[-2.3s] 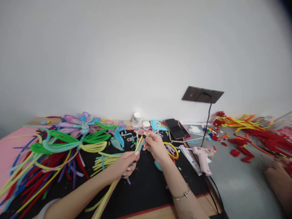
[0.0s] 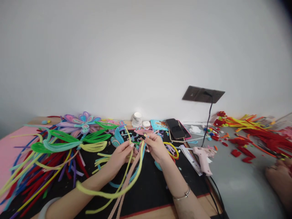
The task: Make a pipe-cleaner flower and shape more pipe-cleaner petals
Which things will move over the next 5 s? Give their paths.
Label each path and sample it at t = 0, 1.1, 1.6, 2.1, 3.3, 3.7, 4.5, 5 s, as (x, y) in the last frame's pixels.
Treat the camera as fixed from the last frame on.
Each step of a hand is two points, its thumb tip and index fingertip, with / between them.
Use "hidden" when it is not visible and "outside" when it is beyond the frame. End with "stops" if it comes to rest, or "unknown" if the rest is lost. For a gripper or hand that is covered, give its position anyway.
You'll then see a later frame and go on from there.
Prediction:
yellow, peach and blue pipe-cleaner bundle: (129, 173) (127, 178) (125, 179) (125, 180) (130, 174) (127, 171) (119, 162) (121, 164)
left hand: (135, 145)/(135, 149) (142, 161)/(141, 162) unknown
right hand: (143, 138)/(145, 141) (144, 137)/(145, 140) (144, 137)/(145, 140) (145, 138)/(145, 141) (150, 131)/(150, 135) (151, 131)/(151, 133) (135, 164)/(127, 170) (133, 177)/(123, 182)

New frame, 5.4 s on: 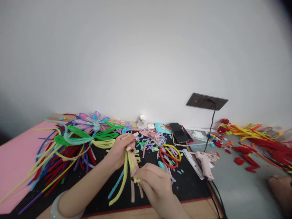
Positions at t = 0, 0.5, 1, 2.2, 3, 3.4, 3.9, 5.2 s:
yellow, peach and blue pipe-cleaner bundle: (129, 160) (125, 155) (127, 154) (126, 160) (123, 153) (127, 152) (129, 148) (125, 162)
left hand: (138, 134)/(135, 141) (133, 133)/(129, 148) (135, 138)/(127, 145) (136, 133)/(132, 139) (133, 133)/(125, 147) (138, 139)/(126, 151) (135, 135)/(128, 146) (133, 137)/(143, 138)
right hand: (141, 179)/(131, 179) (146, 178)/(138, 178) (152, 174)/(145, 174) (131, 185)/(122, 180) (151, 174)/(143, 176) (165, 162)/(160, 169) (158, 167)/(151, 168) (145, 152)/(144, 151)

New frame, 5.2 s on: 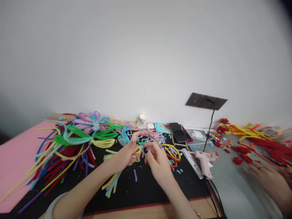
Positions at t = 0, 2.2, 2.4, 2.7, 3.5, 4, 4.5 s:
yellow, peach and blue pipe-cleaner bundle: (125, 161) (121, 145) (121, 143) (118, 138) (124, 140) (127, 141) (126, 140)
scissors with red and yellow handles: (169, 153) (172, 147) (158, 149) (141, 156) (136, 149) (142, 150) (145, 154)
left hand: (134, 136)/(144, 138) (125, 137)/(125, 146) (124, 135)/(123, 145) (120, 133)/(119, 142) (124, 140)/(124, 147) (128, 141)/(128, 146) (126, 140)/(125, 146)
right hand: (146, 152)/(144, 150) (173, 148)/(175, 146) (162, 151)/(164, 159) (155, 156)/(144, 172) (151, 146)/(136, 165) (153, 149)/(142, 170) (149, 150)/(145, 168)

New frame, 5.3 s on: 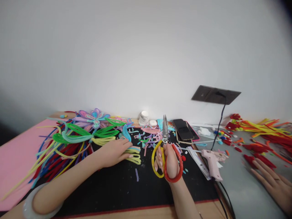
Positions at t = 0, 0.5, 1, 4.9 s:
yellow, peach and blue pipe-cleaner bundle: (128, 150) (126, 152) (125, 154) (121, 154)
yellow and light-blue pipe-cleaner bundle: (44, 156) (44, 156) (44, 156) (30, 136)
left hand: (131, 154)/(132, 149) (129, 162)/(134, 149) (128, 162)/(134, 148) (60, 123)/(55, 126)

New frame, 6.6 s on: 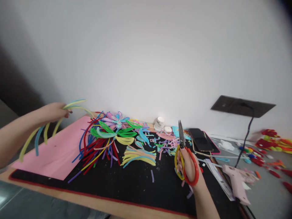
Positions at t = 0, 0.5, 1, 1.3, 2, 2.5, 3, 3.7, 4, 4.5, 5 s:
scissors with red and yellow handles: (184, 151) (182, 148) (179, 151) (195, 150) stops
yellow and light-blue pipe-cleaner bundle: (57, 116) (85, 121) (115, 127) (135, 130) (152, 150) (150, 151) (149, 150) (149, 152) (149, 153) (149, 153) (148, 150)
right hand: (180, 146)/(180, 159) (178, 147)/(185, 155) (179, 152)/(180, 151) (174, 153)/(169, 150) (172, 139)/(171, 145) (176, 137)/(169, 140) (177, 136)/(172, 146) (171, 139)/(166, 152) (174, 138)/(168, 141) (173, 138)/(171, 146) (174, 138)/(172, 145)

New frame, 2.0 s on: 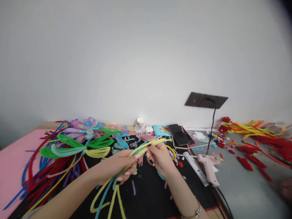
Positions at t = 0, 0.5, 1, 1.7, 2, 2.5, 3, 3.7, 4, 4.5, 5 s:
yellow and light-blue pipe-cleaner bundle: (127, 161) (126, 163) (125, 160) (125, 163) (124, 164) (124, 165) (124, 161) (127, 166) (121, 166) (125, 166) (128, 166)
left hand: (142, 154)/(139, 164) (139, 154)/(140, 164) (136, 152)/(139, 162) (137, 154)/(137, 165) (137, 157)/(134, 168) (138, 157)/(137, 168) (135, 149)/(137, 159) (137, 160)/(138, 172) (135, 151)/(138, 161) (137, 153)/(139, 168) (139, 157)/(138, 170)
right hand: (149, 143)/(149, 150) (154, 139)/(148, 144) (154, 138)/(150, 150) (149, 143)/(144, 158) (151, 141)/(146, 145) (151, 141)/(149, 150) (152, 141)/(151, 148) (151, 142)/(153, 148) (146, 145)/(146, 155) (142, 148)/(143, 161) (140, 150)/(140, 163)

